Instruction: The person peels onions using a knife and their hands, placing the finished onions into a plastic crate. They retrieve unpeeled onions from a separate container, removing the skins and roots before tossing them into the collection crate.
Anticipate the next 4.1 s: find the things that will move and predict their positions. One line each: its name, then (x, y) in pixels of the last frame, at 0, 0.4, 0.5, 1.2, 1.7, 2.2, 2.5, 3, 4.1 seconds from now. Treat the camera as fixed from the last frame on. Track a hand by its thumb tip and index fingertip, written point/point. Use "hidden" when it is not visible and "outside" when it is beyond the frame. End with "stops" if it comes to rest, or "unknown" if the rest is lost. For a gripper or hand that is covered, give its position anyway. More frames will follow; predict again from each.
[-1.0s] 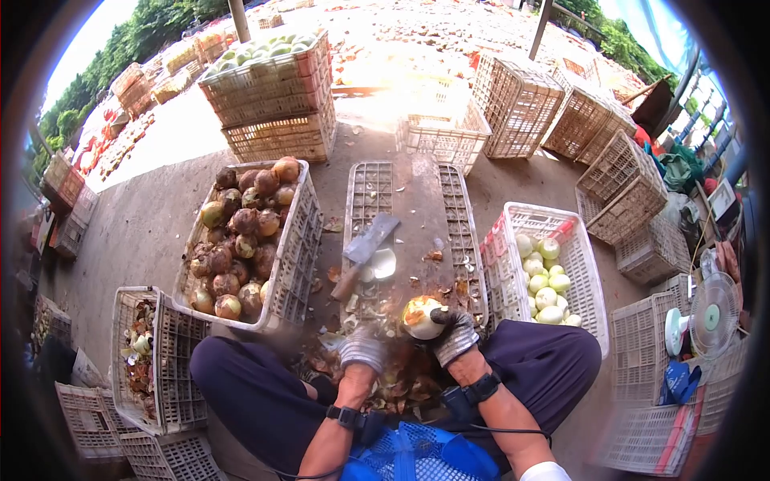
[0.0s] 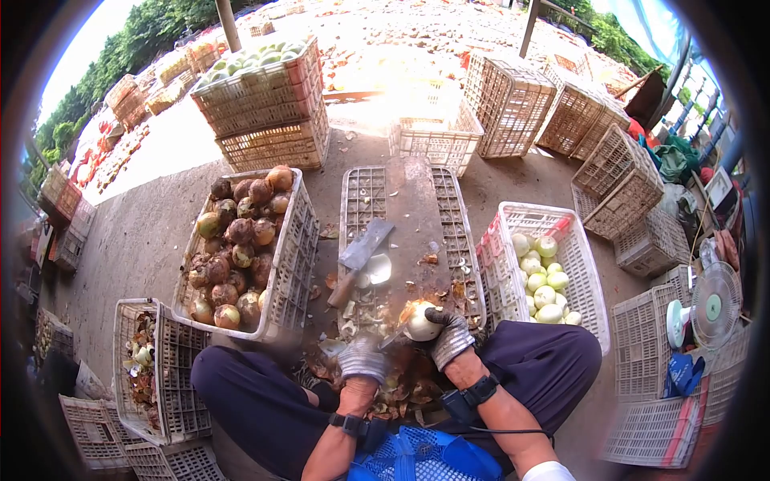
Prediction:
onion being peeled: (420, 320) (419, 321) (419, 321) (409, 340) (405, 342) (398, 349) (403, 348) (417, 327) (414, 332)
small paring knife: (387, 340) (386, 341) (387, 338) (380, 330) (368, 339) (346, 319) (322, 310) (386, 346) (391, 346)
left hand: (383, 353)/(380, 346) (383, 357)/(380, 348) (383, 357)/(380, 347) (375, 366)/(374, 353) (384, 351)/(379, 332) (355, 341)/(355, 326) (342, 330)/(340, 320) (382, 364)/(381, 344) (398, 366)/(395, 357)
right hand: (432, 313)/(422, 306) (429, 319)/(420, 308) (427, 322)/(419, 309) (428, 340)/(409, 323) (413, 347)/(401, 328) (414, 356)/(390, 332) (424, 353)/(395, 329) (436, 323)/(411, 312) (424, 340)/(408, 311)

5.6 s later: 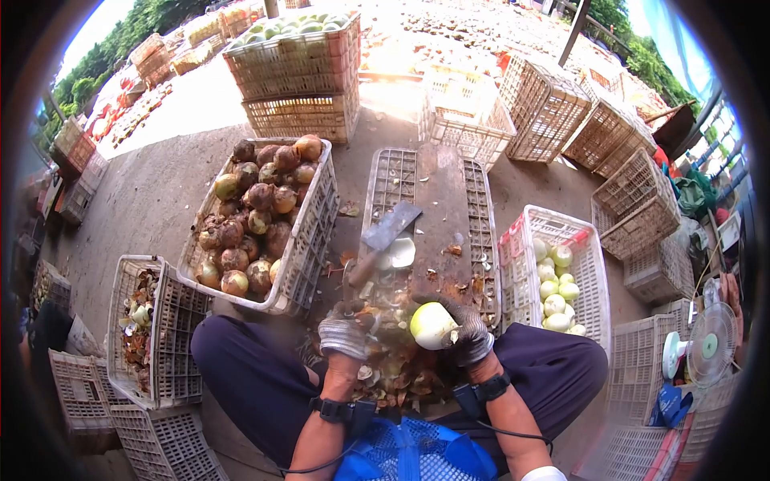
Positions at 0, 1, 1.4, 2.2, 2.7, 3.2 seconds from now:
onion being peeled: (433, 326) (428, 323) (424, 324) (566, 266) (590, 264) hidden
small paring knife: (345, 292) (390, 323) (415, 332) (381, 303) (374, 324) (375, 334)
left hand: (362, 314)/(363, 302) (390, 343)/(387, 327) (394, 345)/(400, 330) (395, 342)/(386, 324) (393, 350)/(385, 334) (380, 340)/(382, 343)
right hand: (449, 336)/(424, 301) (434, 336)/(433, 316) (423, 341)/(426, 331) (585, 292)/(598, 247) (643, 249)/(647, 236) (526, 263)/(524, 243)

